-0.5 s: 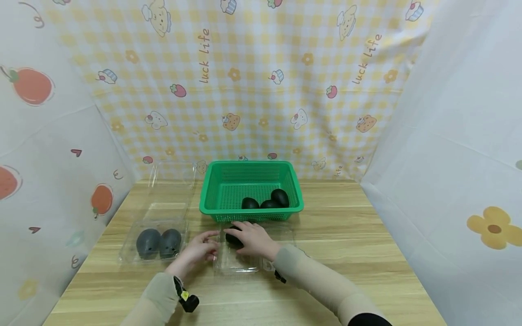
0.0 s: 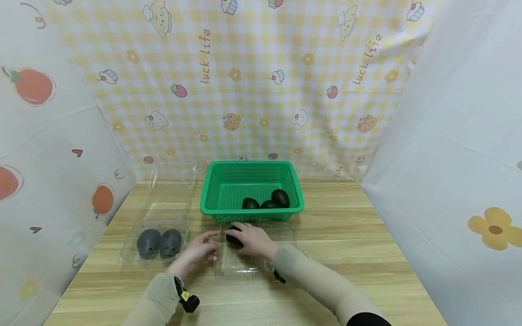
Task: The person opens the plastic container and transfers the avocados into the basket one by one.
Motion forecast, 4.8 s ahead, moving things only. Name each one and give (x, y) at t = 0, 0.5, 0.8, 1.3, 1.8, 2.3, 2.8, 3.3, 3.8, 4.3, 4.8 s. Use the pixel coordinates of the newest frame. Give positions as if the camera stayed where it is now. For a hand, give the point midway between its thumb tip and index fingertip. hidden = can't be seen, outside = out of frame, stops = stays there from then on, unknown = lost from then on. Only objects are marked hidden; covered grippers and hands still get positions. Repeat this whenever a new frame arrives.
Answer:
dark avocado: (238, 236) (238, 235) (238, 235) (236, 234) (236, 232) (236, 230) (237, 229) (240, 227) (244, 225) (247, 220) (249, 216)
right hand: (226, 244) (228, 242) (227, 241) (226, 240) (227, 237) (228, 235) (229, 234) (231, 233) (236, 230) (239, 226) (241, 221)

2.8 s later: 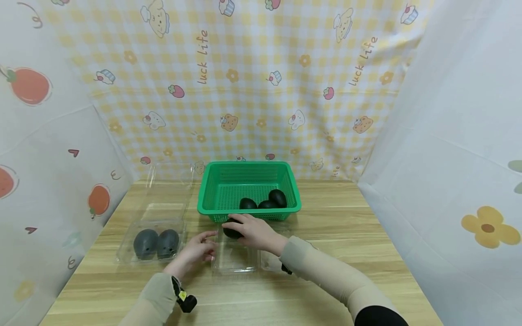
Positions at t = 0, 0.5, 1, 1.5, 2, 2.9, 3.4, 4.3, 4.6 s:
dark avocado: (235, 229) (238, 227) (241, 225) (244, 220) (247, 216) (252, 206) (255, 200) (255, 191) (254, 189)
right hand: (227, 234) (229, 233) (233, 230) (237, 226) (239, 221) (245, 211) (248, 205) (248, 197) (246, 194)

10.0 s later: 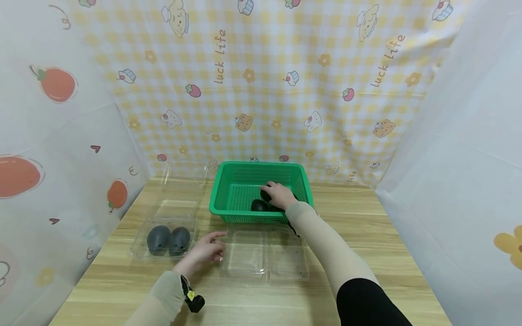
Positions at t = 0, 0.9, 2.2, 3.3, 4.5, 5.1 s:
left hand: (222, 242) (222, 241) (222, 241) (223, 242) (224, 242) (206, 234)
right hand: (261, 196) (259, 198) (258, 197) (258, 229) (258, 246) (260, 247)

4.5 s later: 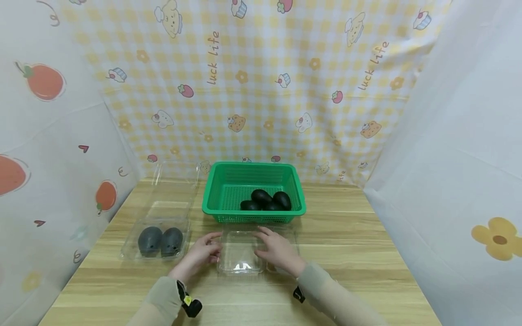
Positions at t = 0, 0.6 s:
left hand: (217, 242) (199, 234)

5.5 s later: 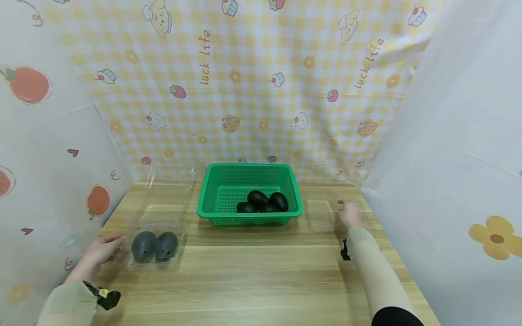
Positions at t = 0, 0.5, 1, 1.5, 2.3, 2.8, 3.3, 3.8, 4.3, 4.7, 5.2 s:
clear plastic container with two avocados: hidden (153, 246) (153, 246) (153, 246) (159, 248) (173, 251) (190, 255) (204, 256) (219, 256) (230, 256) (244, 256)
right hand: (338, 206) (337, 206) (334, 202) (292, 210) (219, 244) (207, 245) (210, 249) (223, 251) (239, 253) (249, 253) (265, 253)

